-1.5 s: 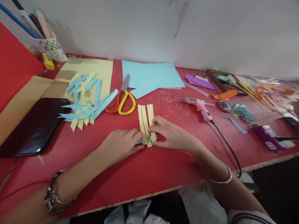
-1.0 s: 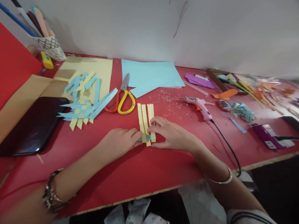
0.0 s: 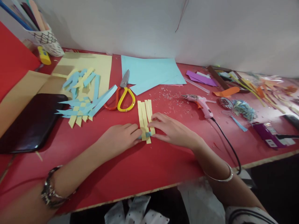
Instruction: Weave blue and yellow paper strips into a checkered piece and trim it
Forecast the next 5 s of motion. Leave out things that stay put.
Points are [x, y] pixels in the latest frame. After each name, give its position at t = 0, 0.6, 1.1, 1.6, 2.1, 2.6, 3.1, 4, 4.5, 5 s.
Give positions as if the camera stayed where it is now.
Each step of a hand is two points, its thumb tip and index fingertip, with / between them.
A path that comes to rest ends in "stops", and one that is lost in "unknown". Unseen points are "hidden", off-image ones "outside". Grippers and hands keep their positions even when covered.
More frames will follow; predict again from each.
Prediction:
right hand: [153, 135]/[147, 129] [153, 138]/[148, 133] [151, 140]/[147, 133] [145, 146]/[142, 133] [146, 143]/[143, 133] [146, 141]/[144, 133] [148, 140]/[145, 133] [148, 142]/[145, 134] [149, 140]/[146, 134] [150, 141]/[147, 136]

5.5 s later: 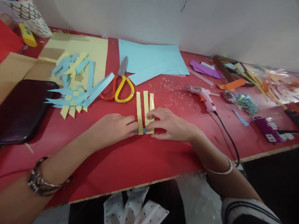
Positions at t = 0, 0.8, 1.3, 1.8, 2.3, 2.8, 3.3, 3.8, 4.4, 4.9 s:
yellow and blue paper strip weave: [145, 116] [145, 115] [147, 117] [145, 125] [144, 124] [144, 121] stops
left hand: [137, 129]/[130, 129] [138, 128]/[133, 129] [133, 123]/[133, 124] [133, 130]/[135, 134] [132, 121]/[139, 117] [139, 134]/[139, 113] [140, 132]/[137, 110] [139, 133]/[137, 110] [137, 125]/[138, 109] [141, 131]/[137, 108]
right hand: [150, 135]/[149, 133] [150, 124]/[145, 123] [153, 125]/[147, 123] [149, 133]/[145, 128] [149, 128]/[144, 124] [147, 131]/[147, 129] [148, 133]/[149, 132] [149, 133]/[146, 131] [154, 128]/[143, 133] [144, 142]/[147, 132]

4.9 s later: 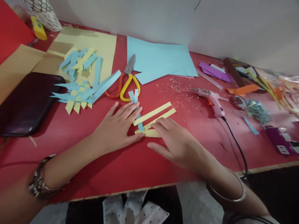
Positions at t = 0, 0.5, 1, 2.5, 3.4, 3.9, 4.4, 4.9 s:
left hand: [144, 132]/[142, 109] [141, 130]/[141, 109] [141, 131]/[140, 109] [144, 129]/[143, 109] [141, 124]/[144, 109] unknown
right hand: [148, 144]/[151, 133] [155, 135]/[154, 135] [157, 136]/[148, 128] [152, 126]/[155, 129] [147, 131]/[151, 133] [146, 126]/[149, 131] [148, 128]/[149, 131] [165, 110]/[167, 104]

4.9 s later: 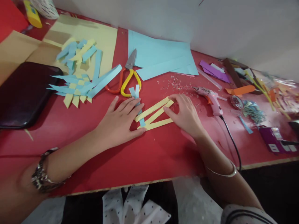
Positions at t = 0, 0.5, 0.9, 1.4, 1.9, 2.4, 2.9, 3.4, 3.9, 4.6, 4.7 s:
left hand: [146, 126]/[142, 105] [145, 126]/[143, 105] [146, 126]/[143, 106] [146, 126]/[143, 105] [145, 125]/[144, 106] [145, 126]/[143, 105] [145, 126]/[144, 105] [145, 126]/[144, 105] [145, 127]/[143, 103] [137, 137]/[145, 130] [139, 137]/[145, 130]
right hand: [166, 107]/[168, 101] [158, 114]/[159, 112] [160, 113]/[161, 117] [146, 119]/[150, 124] [149, 117]/[152, 125] [147, 118]/[150, 124] [147, 118]/[150, 124] [148, 119]/[154, 125] [149, 119]/[157, 124] [157, 108]/[157, 115] [163, 103]/[156, 104]

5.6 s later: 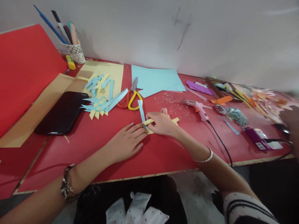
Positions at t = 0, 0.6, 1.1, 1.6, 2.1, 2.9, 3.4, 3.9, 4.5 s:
left hand: [143, 141]/[148, 134] [143, 141]/[148, 134] [143, 140]/[149, 135] [142, 142]/[149, 134] [144, 143]/[149, 134] [144, 137]/[145, 136] [151, 129]/[146, 134] [148, 127]/[147, 134] [144, 126]/[146, 136]
right hand: [151, 122]/[149, 124] [148, 121]/[152, 125] [149, 122]/[154, 126] [153, 122]/[158, 125] [162, 118]/[165, 122] [167, 125]/[165, 130] [156, 124]/[155, 132] [169, 125]/[174, 116] [166, 122]/[168, 111]

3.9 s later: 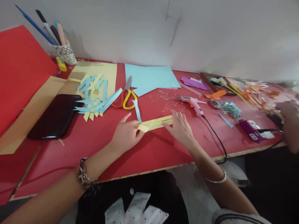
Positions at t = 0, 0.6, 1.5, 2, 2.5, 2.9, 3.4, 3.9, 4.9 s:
yellow and blue paper strip weave: [149, 124] [148, 124] [148, 125] [147, 124] [143, 124] [140, 124] [142, 126] stops
right hand: [165, 122]/[170, 113] [162, 119]/[163, 109] [158, 121]/[160, 117] [152, 125]/[155, 121] [147, 126]/[141, 123] [147, 124]/[138, 124] [143, 128]/[140, 126] [157, 118]/[154, 117] [156, 118]/[160, 122]

